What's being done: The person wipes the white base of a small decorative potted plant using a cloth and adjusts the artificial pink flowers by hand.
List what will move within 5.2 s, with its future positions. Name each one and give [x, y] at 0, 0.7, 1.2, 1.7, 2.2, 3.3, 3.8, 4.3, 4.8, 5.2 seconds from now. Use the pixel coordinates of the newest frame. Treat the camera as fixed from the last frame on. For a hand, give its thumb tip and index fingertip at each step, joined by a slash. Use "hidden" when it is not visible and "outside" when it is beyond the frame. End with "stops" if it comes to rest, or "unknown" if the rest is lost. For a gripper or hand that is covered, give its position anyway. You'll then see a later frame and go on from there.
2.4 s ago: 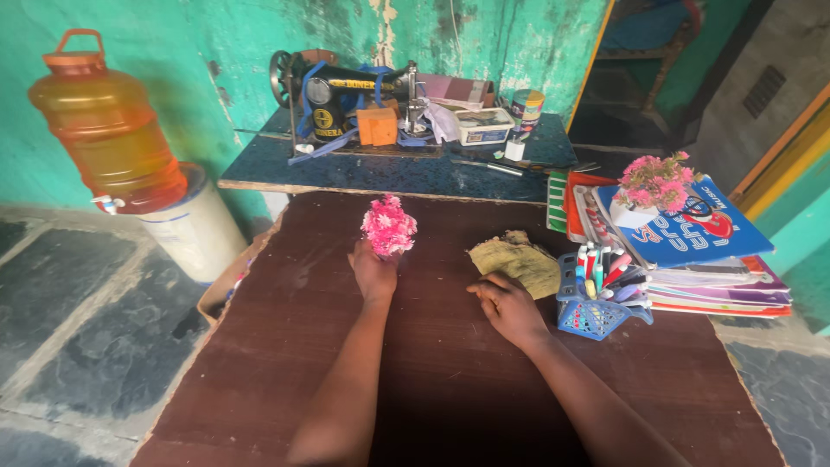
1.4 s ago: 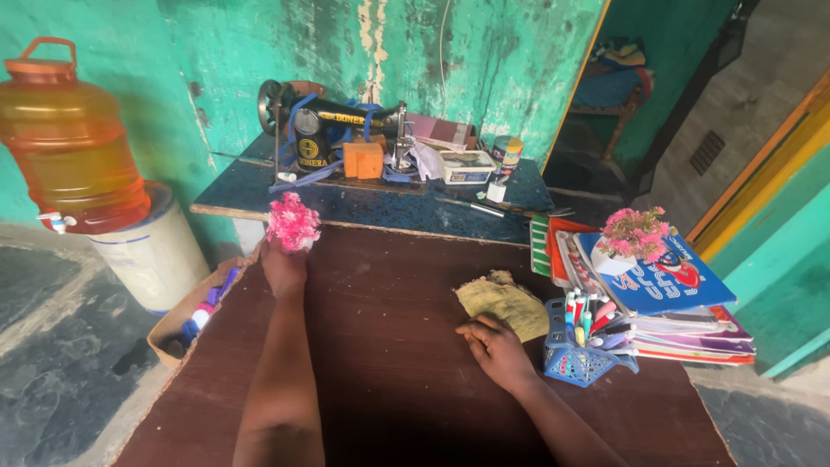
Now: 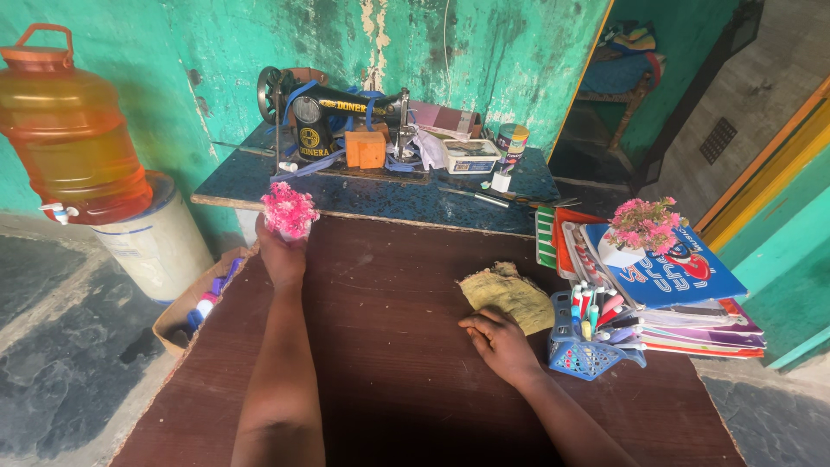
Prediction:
bright pink artificial flowers in white pot: [289, 214] [290, 220] [323, 222] stops
pink and green artificial plant in white pot: [639, 231] [639, 231] [639, 231] [639, 231] [639, 231] [639, 231] [639, 231] [639, 231] [647, 235] [633, 252]
blue plastic pen holder with pens: [593, 336] [593, 336] [593, 336] [605, 335] [583, 316] [437, 236] [521, 261] [546, 273] stops
yellow cloth: [510, 297] [510, 297] [510, 297] [510, 297] [510, 297] [501, 287] [485, 370] [484, 373] [447, 362] [450, 352]
left hand: [305, 238]/[263, 211] [300, 246]/[250, 219] [451, 278]/[433, 238] [605, 367]/[585, 273] [572, 340]/[553, 257] [442, 246]/[398, 201] [511, 282]/[488, 219] [540, 275]/[506, 199] [654, 266]/[664, 201] [623, 257]/[630, 224]
right hand: [468, 334]/[461, 325] [469, 329]/[464, 321] [466, 332]/[461, 325] [468, 330]/[465, 318] [473, 329]/[470, 310] [481, 318]/[490, 282] [456, 351]/[466, 342] [455, 350]/[456, 339] [435, 365]/[433, 342] [444, 352]/[443, 337]

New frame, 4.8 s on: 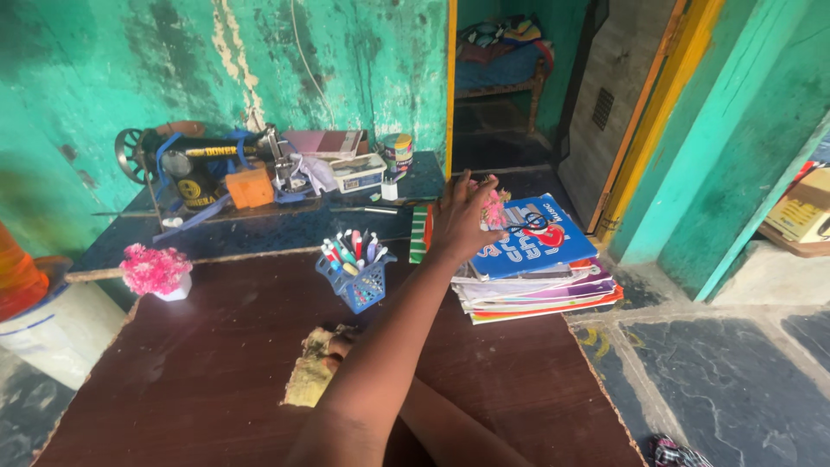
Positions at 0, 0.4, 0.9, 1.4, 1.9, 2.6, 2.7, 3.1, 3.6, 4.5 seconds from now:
pink and green artificial plant in white pot: [492, 209] [471, 228] [365, 292] [359, 303] [345, 296] [349, 305] [343, 300] [344, 299] [338, 297] [348, 291]
yellow cloth: [314, 367] [320, 357] [406, 346] [405, 319] [364, 319] [352, 313] [346, 315] [349, 311] [345, 318] [353, 326]
left hand: [501, 236]/[492, 176] [460, 234]/[454, 204] [352, 296]/[341, 276] [342, 308]/[333, 286] [346, 312]/[313, 285] [351, 322]/[320, 286] [346, 318]/[318, 285] [346, 316]/[321, 288] [341, 313]/[318, 288] [336, 308]/[316, 301]
right hand: [322, 372]/[321, 351] [332, 357]/[334, 343] [396, 328]/[410, 311] [422, 330]/[425, 303] [378, 328]/[373, 293] [377, 323]/[369, 289] [370, 325]/[363, 291] [373, 321]/[365, 288] [366, 331]/[361, 295] [355, 328]/[368, 291]

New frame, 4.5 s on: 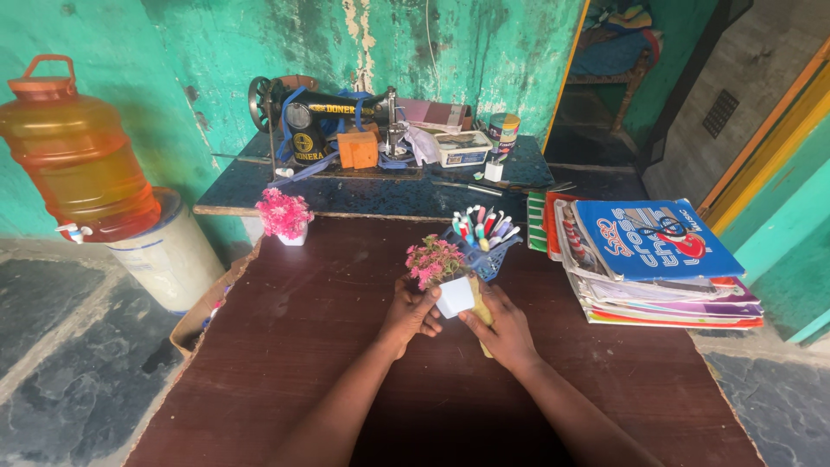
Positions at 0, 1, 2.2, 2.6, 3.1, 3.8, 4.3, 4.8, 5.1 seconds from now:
pink and green artificial plant in white pot: [442, 274] [433, 266] [434, 274] [436, 270] [438, 271] [434, 273] [434, 272] [440, 274] [426, 269]
yellow cloth: [481, 311] [460, 301] [456, 301] [461, 295] [467, 296] [456, 298] [458, 297] [464, 293] [457, 308]
left hand: [438, 289]/[408, 278] [411, 278]/[426, 267] [428, 278]/[428, 289] [416, 278]/[434, 285] [418, 279]/[440, 285] [428, 280]/[446, 281] [418, 278]/[445, 282] [429, 281]/[449, 288] [413, 276]/[439, 282]
right hand: [462, 313]/[475, 278] [456, 319]/[464, 278] [452, 322]/[453, 285] [459, 317]/[461, 277] [459, 316]/[467, 277] [453, 322]/[450, 284] [455, 320]/[456, 280] [462, 317]/[464, 277] [449, 329]/[445, 289]

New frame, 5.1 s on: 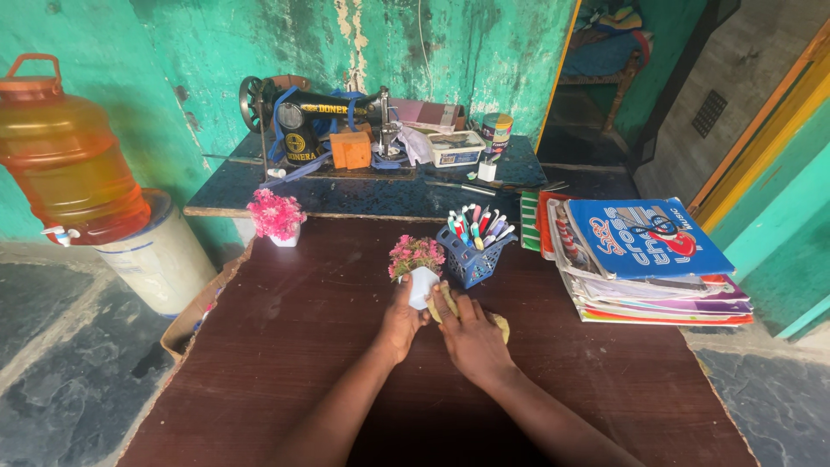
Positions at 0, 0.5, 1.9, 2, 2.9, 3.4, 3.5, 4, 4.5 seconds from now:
pink and green artificial plant in white pot: [419, 269] [422, 271] [435, 271] [435, 273] [432, 271] [438, 273] [443, 280] [430, 267] [435, 269]
yellow cloth: [450, 307] [451, 305] [516, 318] [519, 318] [512, 321] [515, 323] [520, 322] [470, 291] [463, 308]
left hand: [406, 275]/[432, 282] [411, 276]/[430, 283] [436, 290]/[435, 282] [441, 294]/[433, 282] [440, 297]/[415, 272] [441, 300]/[420, 274] [446, 307]/[427, 277] [439, 292]/[406, 267] [441, 292]/[422, 268]
right hand: [443, 329]/[438, 288] [445, 326]/[440, 286] [467, 313]/[466, 272] [467, 310]/[469, 271] [459, 316]/[463, 272] [463, 318]/[469, 273] [474, 315]/[478, 272] [467, 310]/[480, 269] [442, 325]/[465, 278]

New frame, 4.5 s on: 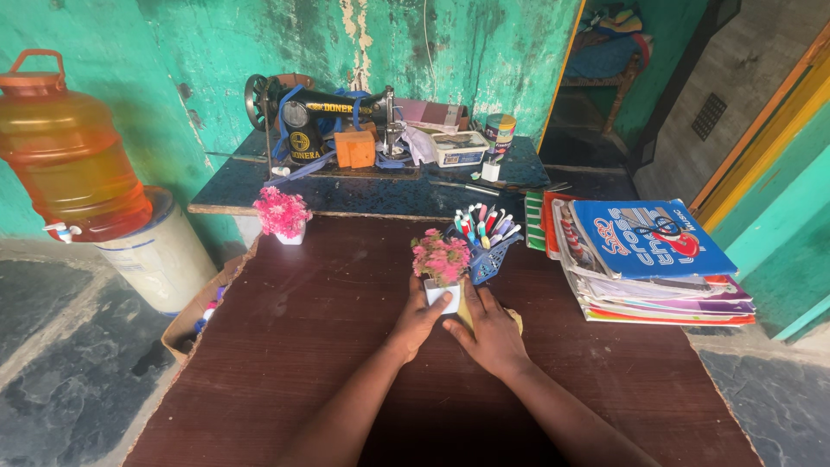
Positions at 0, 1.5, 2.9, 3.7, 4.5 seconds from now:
yellow cloth: [468, 307] [483, 299] [476, 294] [467, 297] [480, 296]
left hand: [447, 291]/[427, 267] [453, 298]/[455, 297] [449, 297]/[445, 292] [447, 292]/[447, 290] [448, 288]/[457, 291]
right hand: [447, 324]/[471, 278] [475, 316]/[478, 273] [466, 313]/[476, 271] [459, 319]/[462, 279] [467, 312]/[479, 268]

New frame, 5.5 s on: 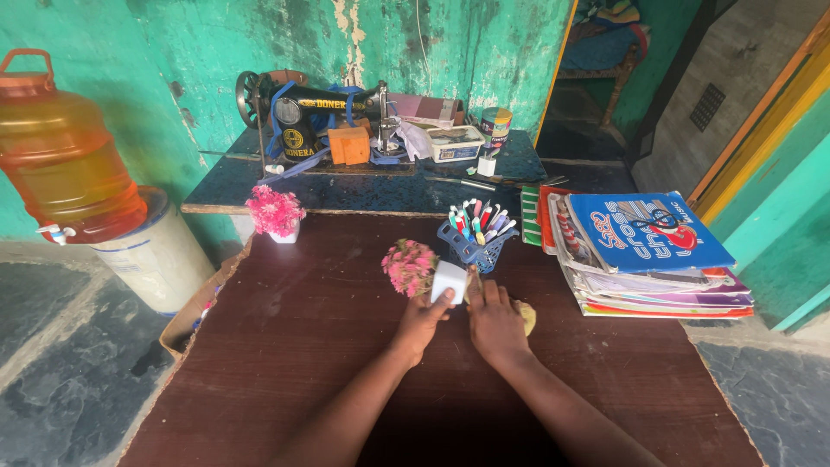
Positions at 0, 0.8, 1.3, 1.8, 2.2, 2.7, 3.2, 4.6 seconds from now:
pink and green artificial plant in white pot: [421, 272] [464, 290] [459, 287] [459, 287] [465, 288] [466, 291] [467, 289] [472, 294]
yellow cloth: [519, 314] [544, 304] stops
left hand: [453, 293]/[456, 288] [464, 324]/[458, 286] [465, 324]/[458, 293] [470, 326]/[457, 286] stops
right hand: [469, 310]/[474, 270] [496, 280]/[502, 272] [478, 290]/[477, 282] [471, 299]/[469, 270] [480, 292]/[487, 271] [458, 307]/[493, 272] [472, 286]/[488, 267] [460, 303]/[498, 258]

